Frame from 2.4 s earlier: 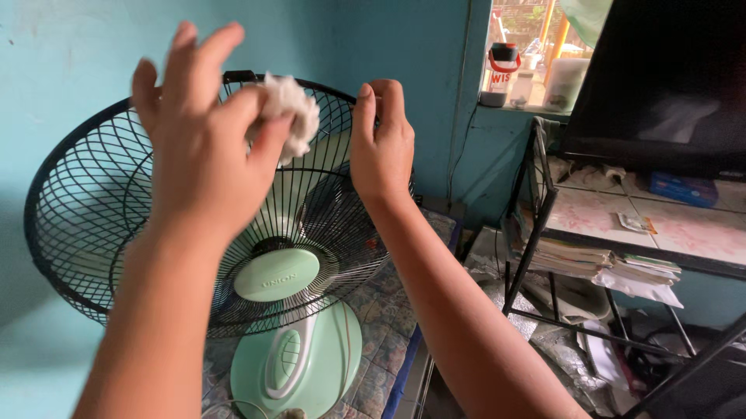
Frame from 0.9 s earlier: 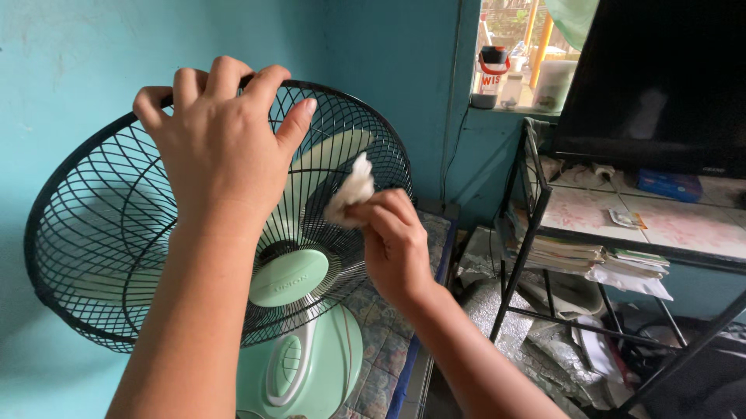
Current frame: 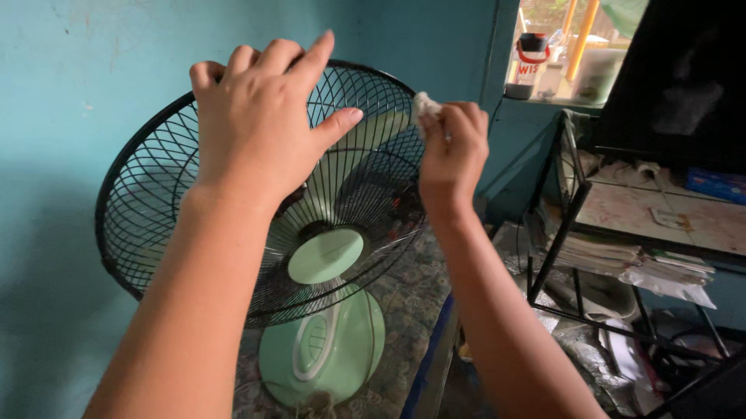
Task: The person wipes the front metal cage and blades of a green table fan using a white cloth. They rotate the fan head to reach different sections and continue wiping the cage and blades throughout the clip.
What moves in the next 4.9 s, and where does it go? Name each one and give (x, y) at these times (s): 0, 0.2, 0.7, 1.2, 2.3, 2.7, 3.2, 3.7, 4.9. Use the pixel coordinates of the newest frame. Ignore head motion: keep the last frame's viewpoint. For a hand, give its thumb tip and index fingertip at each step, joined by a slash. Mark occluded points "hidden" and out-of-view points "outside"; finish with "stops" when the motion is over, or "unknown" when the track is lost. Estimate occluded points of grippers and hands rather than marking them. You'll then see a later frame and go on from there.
white cloth: (425, 112) (437, 118) (417, 155) (463, 154) (431, 131) (370, 235) (460, 203) (436, 115) (388, 76)
left hand: (353, 117)/(320, 45) (353, 116)/(313, 49) (352, 110)/(316, 49) (356, 109)/(316, 48) (351, 107)/(314, 50) (354, 105)/(314, 44) (354, 108)/(312, 48) (356, 107)/(313, 47) (270, 61)/(242, 4)
right hand: (433, 119)/(437, 116) (447, 117)/(456, 120) (419, 169)/(419, 155) (477, 152)/(474, 141) (424, 149)/(434, 122) (356, 265)/(362, 232) (469, 216)/(452, 192) (445, 119)/(426, 117) (345, 79)/(342, 36)

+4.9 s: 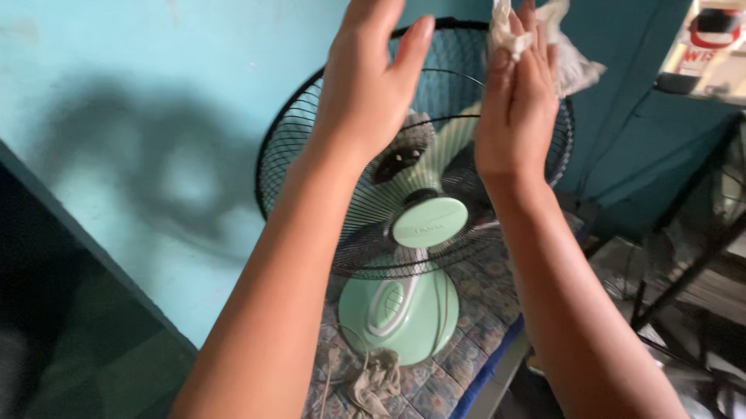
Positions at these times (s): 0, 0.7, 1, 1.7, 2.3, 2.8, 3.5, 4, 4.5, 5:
white cloth: (548, 49) (281, 146) (236, 173) (279, 221) (296, 274) (314, 213) (297, 250) (235, 185) (227, 219) (266, 66)
green table fan with black cage: (422, 196) (422, 196) (394, 189) (402, 201) (402, 191) (407, 182) (407, 175) (408, 187) (402, 196) (402, 196)
left hand: (440, 24)/outside (252, 173)/(246, 144) (213, 180)/(205, 161) (286, 223)/(277, 209) (304, 274)/(281, 249) (307, 218)/(265, 184) (274, 238)/(279, 237) (224, 181)/(242, 190) (232, 217)/(244, 210) (263, 128)/(232, 105)
right hand: (502, 48)/(509, 6) (227, 226)/(197, 109) (257, 91)/(234, 40) (239, 144)/(259, 125) (256, 194)/(290, 183) (245, 180)/(284, 165) (250, 168)/(285, 155) (254, 179)/(272, 168) (260, 238)/(215, 215) (319, 82)/(270, 64)

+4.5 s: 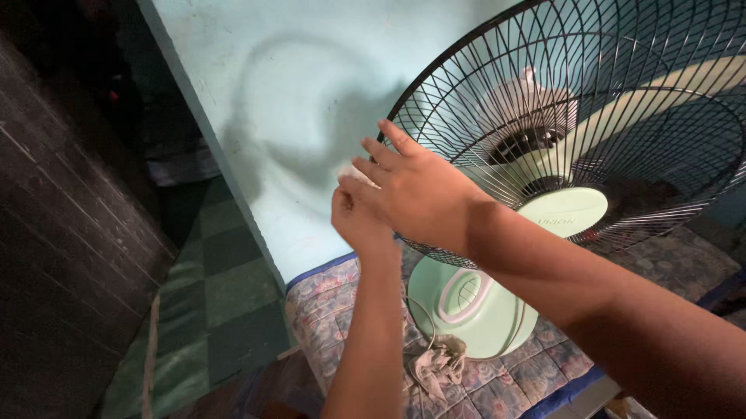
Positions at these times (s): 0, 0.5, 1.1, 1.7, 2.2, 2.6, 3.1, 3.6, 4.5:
white cloth: (353, 176) (456, 25) (724, 21) outside outside outside outside outside (565, 284)
left hand: (354, 176)/(365, 172) (426, 91)/(400, 65) (473, 97)/(438, 49) (466, 53)/(467, 6) (622, 13)/outside (640, 22)/outside (634, 23)/outside (636, 23)/outside (639, 20)/outside
right hand: (381, 200)/(349, 169) (503, 48)/(462, 23) outside/(734, 19) (698, 28)/(669, 3) outside outside outside outside (609, 276)/(602, 267)

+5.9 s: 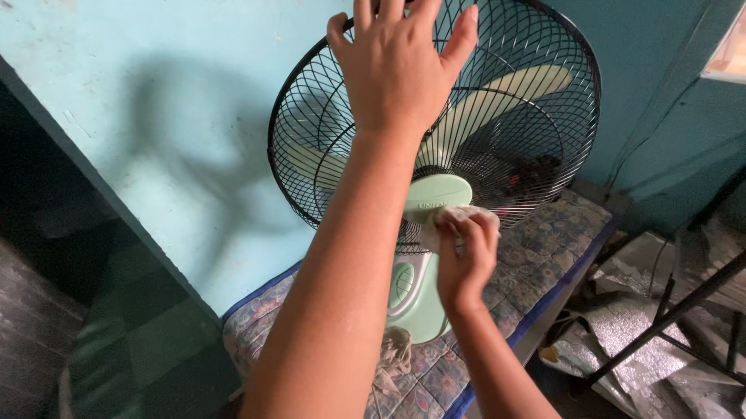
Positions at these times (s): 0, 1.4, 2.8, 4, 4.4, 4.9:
white cloth: (462, 222) (424, 197) (418, 209) (467, 196) (529, 119) (518, 111)
right hand: (444, 225)/(451, 219) (410, 216)/(413, 216) (405, 223)/(402, 219) (484, 216)/(482, 208) (571, 70)/(584, 58) (531, 124)/(546, 90)

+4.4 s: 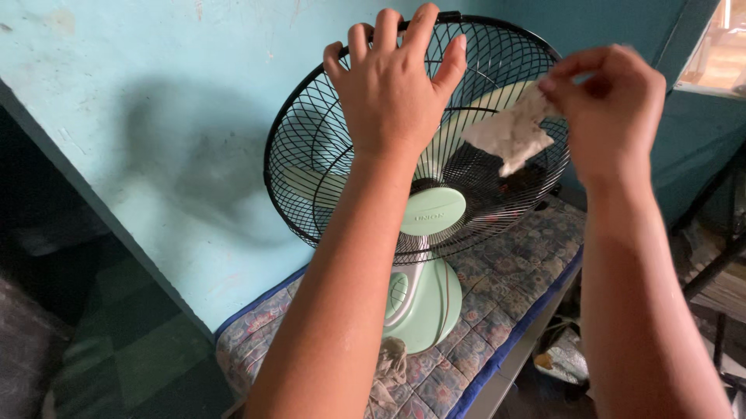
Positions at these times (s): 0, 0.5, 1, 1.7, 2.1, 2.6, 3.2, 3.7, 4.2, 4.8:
white cloth: (513, 132) (502, 124) (539, 40) (582, 141) (521, 226) (524, 228) (427, 269) (453, 261) (460, 261) (468, 261)
right hand: (549, 86)/(560, 75) (515, 136)/(527, 105) (557, 28)/(545, 19) (595, 155)/(589, 151) (515, 233)/(520, 240) (531, 216)/(529, 219) (427, 267)/(425, 264) (460, 255)/(460, 253) (394, 271)/(395, 269) (480, 250)/(478, 247)

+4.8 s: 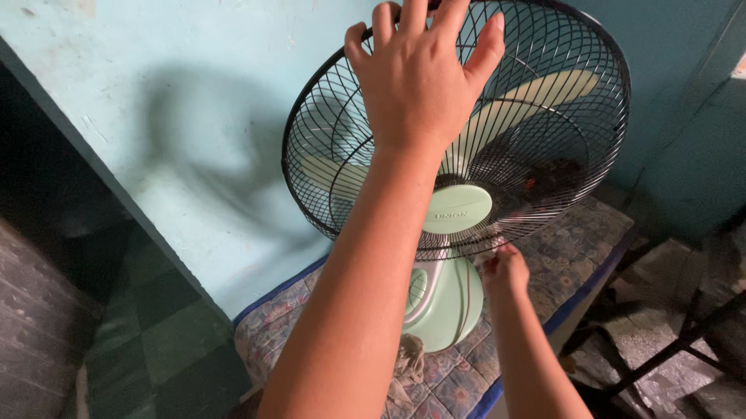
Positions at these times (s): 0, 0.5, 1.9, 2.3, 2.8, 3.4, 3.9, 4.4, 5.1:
white cloth: (487, 258) (440, 258) (430, 274) (468, 266) (482, 231) (376, 110) (313, 153) (309, 231) (400, 276)
left hand: (493, 17)/outside (492, 15)/outside (492, 18)/outside (495, 21)/outside (481, 192)/(466, 150) (370, 117)/(362, 98) (292, 149)/(292, 134) (291, 208)/(288, 209) (384, 254)/(388, 260)
right hand: (500, 249)/(498, 245) (439, 257)/(440, 241) (436, 266)/(426, 260) (497, 248)/(489, 245) (493, 179)/(491, 169) outside (526, 0)/(528, 10) stops

